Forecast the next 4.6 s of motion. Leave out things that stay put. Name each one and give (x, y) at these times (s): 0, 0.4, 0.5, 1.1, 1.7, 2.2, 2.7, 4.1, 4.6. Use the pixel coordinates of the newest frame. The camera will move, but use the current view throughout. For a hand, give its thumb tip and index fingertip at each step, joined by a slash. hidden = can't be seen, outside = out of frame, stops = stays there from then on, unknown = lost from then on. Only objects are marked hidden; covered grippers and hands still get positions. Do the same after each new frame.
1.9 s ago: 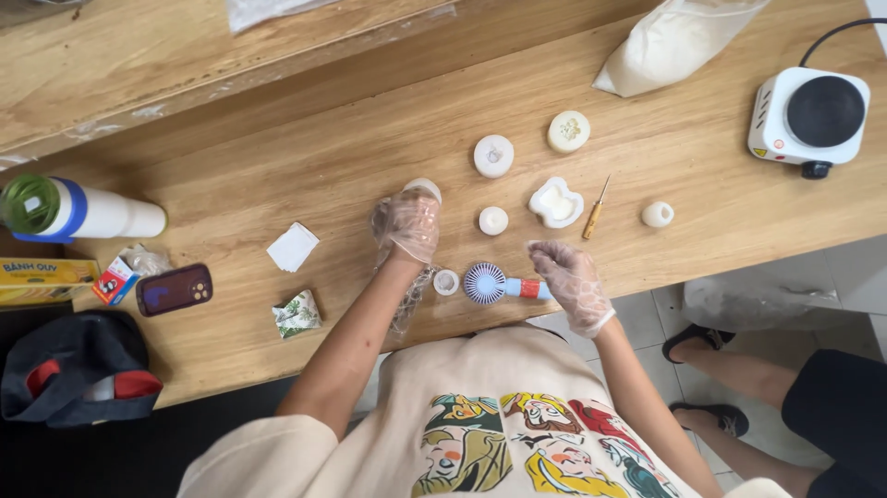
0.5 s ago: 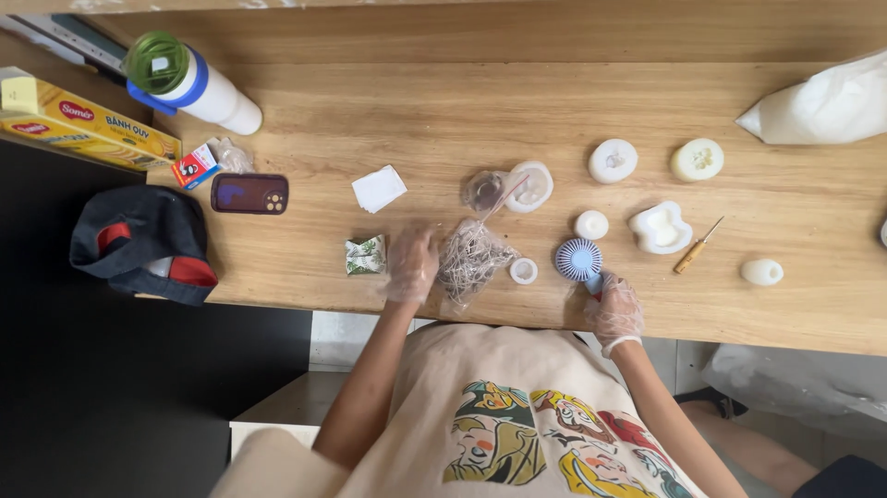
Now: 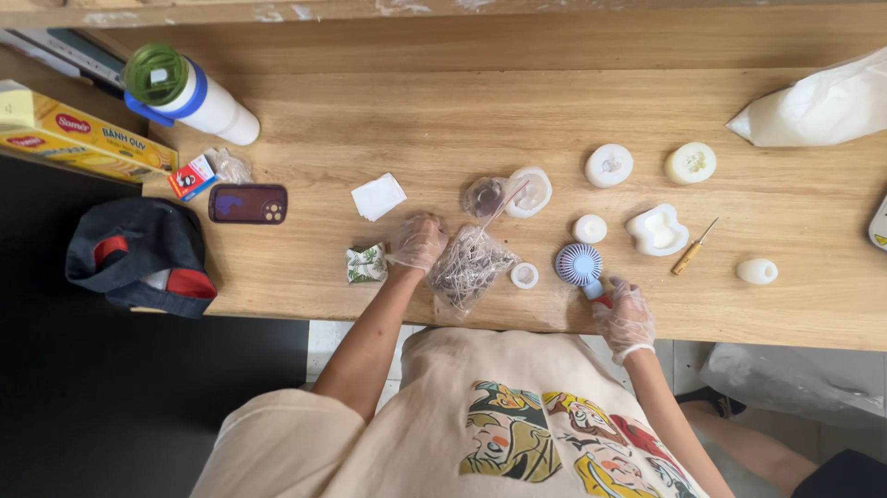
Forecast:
blue handheld fan: (583, 271) (582, 265) (578, 261) (605, 266) stops
clear bag of candle wicks: (468, 267) (468, 267) (468, 267) (479, 269) outside outside hidden hidden hidden
left hand: (446, 229)/(438, 233) (539, 182)/(543, 165) (533, 183)/(542, 169) (479, 275)/(467, 258) unknown
right hand: (595, 306)/(612, 279) (608, 279)/(623, 253) (584, 274)/(592, 250) (516, 284)/(508, 256) outside outside (698, 68)/(694, 46) unknown

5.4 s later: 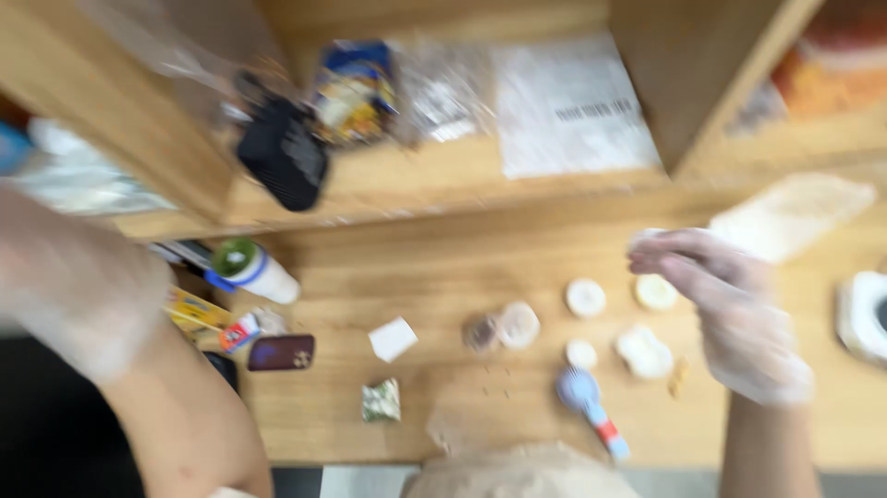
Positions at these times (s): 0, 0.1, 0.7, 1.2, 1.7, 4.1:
round white silicone mold: (585, 297) (585, 297) (585, 297) (589, 301) (606, 232) hidden
round yellowish silicone mold: (656, 292) (656, 292) (656, 292) (656, 292) hidden (630, 309)
right hand: (660, 269)/(642, 252) (624, 318)/(612, 309) (569, 382)/(596, 355) (581, 309)/(598, 283) (711, 189)/(720, 55) (633, 319)/(650, 294)

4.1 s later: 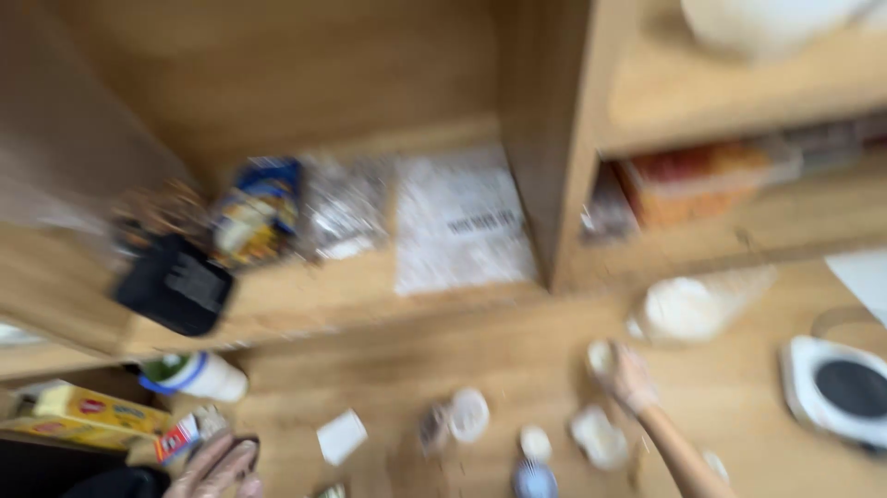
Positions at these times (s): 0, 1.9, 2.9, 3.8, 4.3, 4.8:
round translucent silicone mold: (468, 414) (468, 414) (492, 442) hidden hidden hidden
left hand: (248, 465)/(236, 448) (222, 490)/(195, 473) outside unknown

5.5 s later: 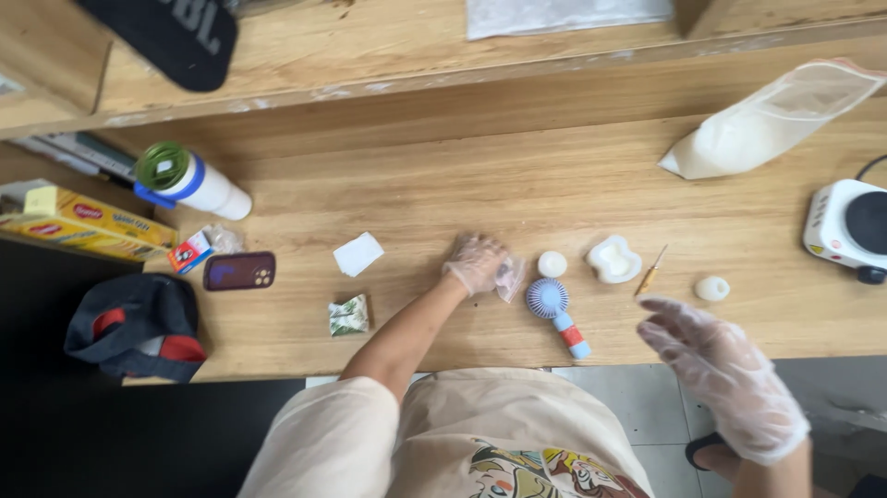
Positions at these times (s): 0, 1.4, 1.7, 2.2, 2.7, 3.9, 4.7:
small zip bag of round pieces: (502, 275) (442, 274) (433, 282) (377, 254) hidden hidden hidden
left hand: (496, 278)/(507, 246) (443, 245)/(444, 241) (428, 248)/(423, 250) (354, 203)/(359, 182) (380, 241)/(346, 170) (358, 317)/(313, 297) (342, 329)/(344, 319)
right hand: (640, 335)/(644, 308) (457, 252)/(459, 245) (447, 258)/(449, 250) (431, 191)/(420, 191) unknown

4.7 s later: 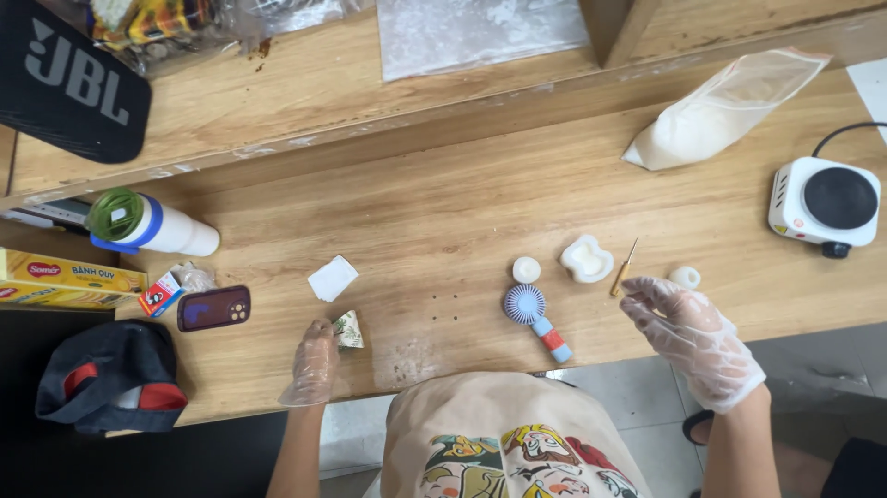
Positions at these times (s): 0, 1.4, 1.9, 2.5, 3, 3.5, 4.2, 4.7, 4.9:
green and white leaf-print gift box: (346, 331) (409, 351) (420, 388) outside outside outside hidden hidden hidden
left hand: (332, 341)/(333, 331) (404, 324)/(409, 326) (419, 369)/(421, 370) outside unknown
right hand: (623, 309)/(628, 295) outside outside outside outside unknown

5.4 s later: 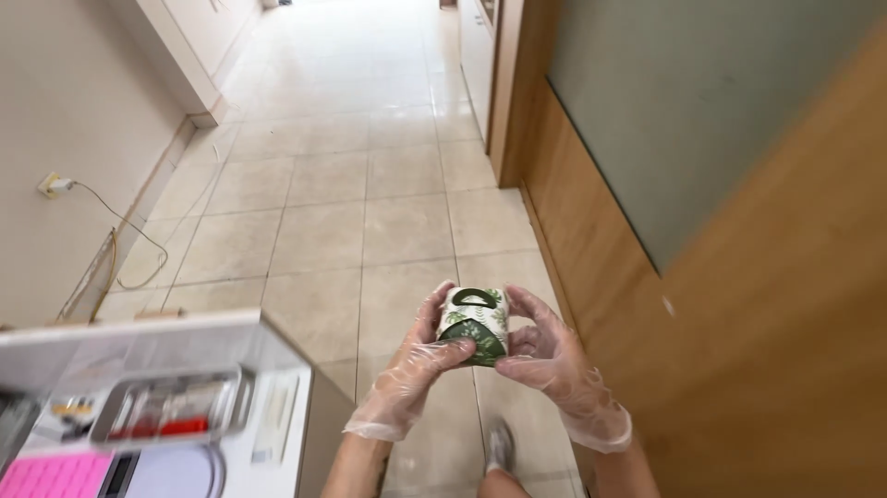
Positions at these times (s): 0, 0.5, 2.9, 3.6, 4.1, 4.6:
green and white leaf-print gift box: (474, 325) (397, 320) (328, 147) (267, 178) (287, 140) (314, 85)
left hand: (469, 344)/(451, 284) (314, 400)/(316, 363) unknown
right hand: (498, 363)/(505, 289) (431, 344)/(421, 275) (390, 138)/(370, 113) (307, 190)/(303, 158) (285, 151)/(305, 113) (304, 85)/(332, 89)

